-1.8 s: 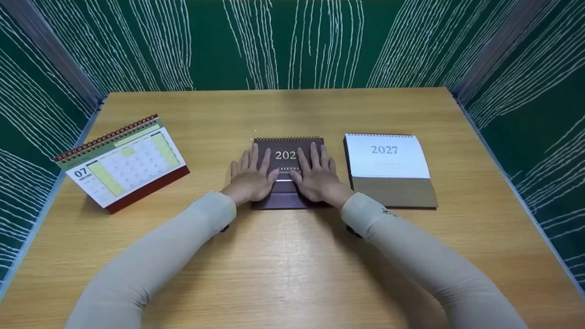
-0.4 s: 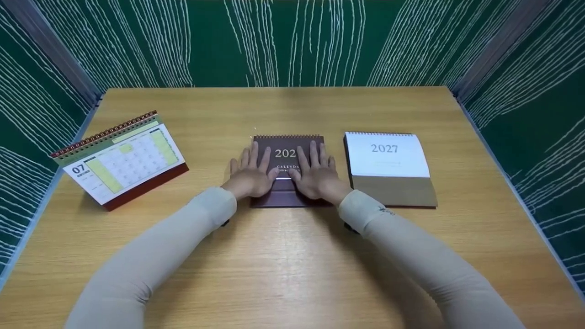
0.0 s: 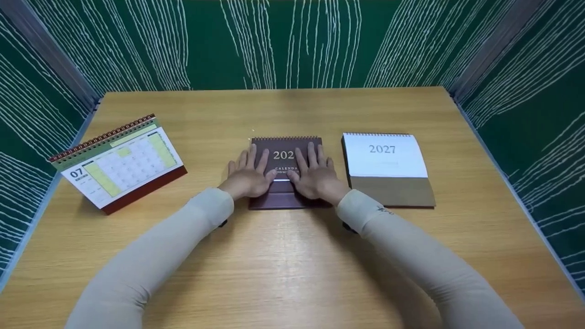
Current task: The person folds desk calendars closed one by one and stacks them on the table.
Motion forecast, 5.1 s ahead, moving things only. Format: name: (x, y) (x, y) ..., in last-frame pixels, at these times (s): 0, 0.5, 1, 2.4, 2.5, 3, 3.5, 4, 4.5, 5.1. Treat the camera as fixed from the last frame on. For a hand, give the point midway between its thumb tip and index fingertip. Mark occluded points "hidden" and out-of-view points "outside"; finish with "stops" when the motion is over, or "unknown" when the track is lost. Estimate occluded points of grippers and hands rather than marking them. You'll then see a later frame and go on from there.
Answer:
dark brown 2027 desk calendar: (287, 173) (288, 172) (289, 172) (289, 172) (289, 172) (289, 172) (289, 172) (289, 172) (288, 168) (285, 160)
left hand: (282, 157) (282, 157) (280, 153) (254, 148) (255, 150) (257, 152) (261, 153) (263, 155) (263, 155) (261, 146)
right hand: (304, 157) (305, 157) (307, 154) (345, 141) (345, 142) (344, 143) (337, 144) (332, 145) (326, 146) (331, 137)

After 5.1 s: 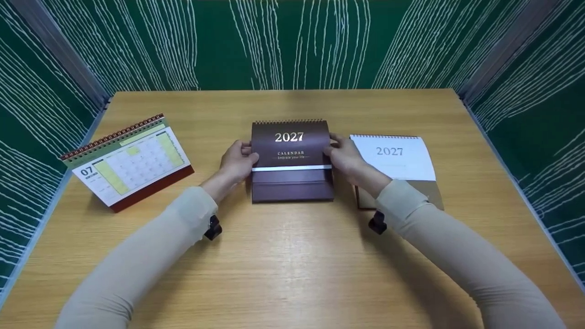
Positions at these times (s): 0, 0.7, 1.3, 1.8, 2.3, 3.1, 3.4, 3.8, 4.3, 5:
dark brown 2027 desk calendar: (292, 161) (296, 156) (326, 151) (365, 152) (388, 156) (396, 164) (396, 166) stops
left hand: (268, 147) (271, 138) (298, 132) (334, 135) (356, 141) (366, 148) (366, 151) (367, 155) (366, 155) (303, 142)
right hand: (338, 139) (344, 131) (373, 125) (410, 126) (434, 132) (439, 143) (440, 143) (439, 147) (440, 146) (411, 130)

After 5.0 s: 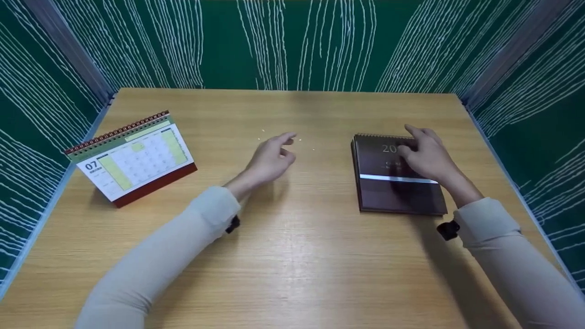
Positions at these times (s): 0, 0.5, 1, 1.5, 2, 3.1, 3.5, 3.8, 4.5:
left hand: (307, 143) (256, 134) (208, 136) (167, 147) (131, 152) (102, 167) (102, 166) (101, 166) (107, 161)
right hand: (414, 133) (381, 122) (343, 122) (306, 119) (272, 123) (192, 126) (177, 124) (179, 121) (188, 114)

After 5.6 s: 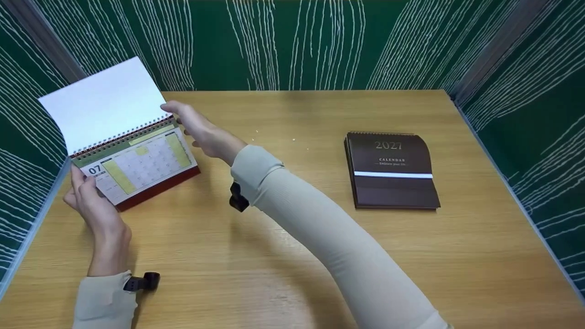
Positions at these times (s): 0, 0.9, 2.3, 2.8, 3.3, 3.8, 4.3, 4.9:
red 2027 desk calendar: (138, 162) (139, 162) (138, 161) (139, 161) (140, 162) (140, 163) (140, 162) (152, 156)
left hand: (95, 162) (90, 167) (89, 168) (87, 165) (100, 164) (100, 166) (100, 166) (110, 156)
right hand: (176, 104) (182, 96) (187, 116) (189, 121) (192, 124) (188, 131) (188, 131) (202, 124)

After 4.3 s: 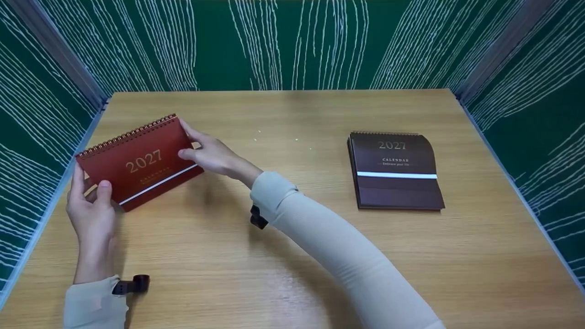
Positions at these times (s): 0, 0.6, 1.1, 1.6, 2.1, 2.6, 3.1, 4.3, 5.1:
red 2027 desk calendar: (144, 163) (155, 157) (199, 144) (249, 140) (285, 143) (289, 148) (290, 149) (291, 154) (291, 160)
left hand: (104, 167) (113, 156) (159, 135) (213, 124) (253, 123) (259, 128) (261, 129) (264, 132) (263, 141)
right hand: (191, 131) (205, 125) (251, 113) (302, 111) (337, 116) (340, 122) (339, 123) (340, 124) (337, 134)

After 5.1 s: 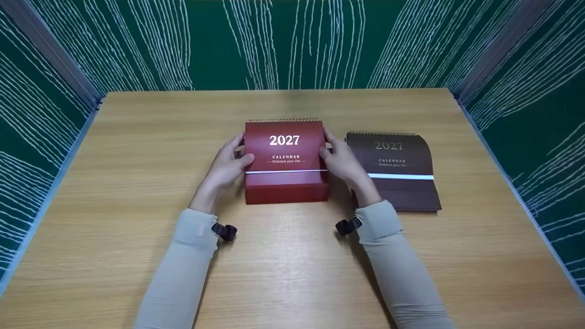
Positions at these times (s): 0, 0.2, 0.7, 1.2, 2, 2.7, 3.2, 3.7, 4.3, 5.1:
left hand: (259, 141) (258, 144) (261, 148) (262, 150) (266, 148) (264, 135) (273, 136) (278, 147) unknown
right hand: (333, 134) (332, 137) (329, 144) (327, 147) (326, 145) (326, 132) (316, 135) (308, 147) (307, 150) (305, 155)

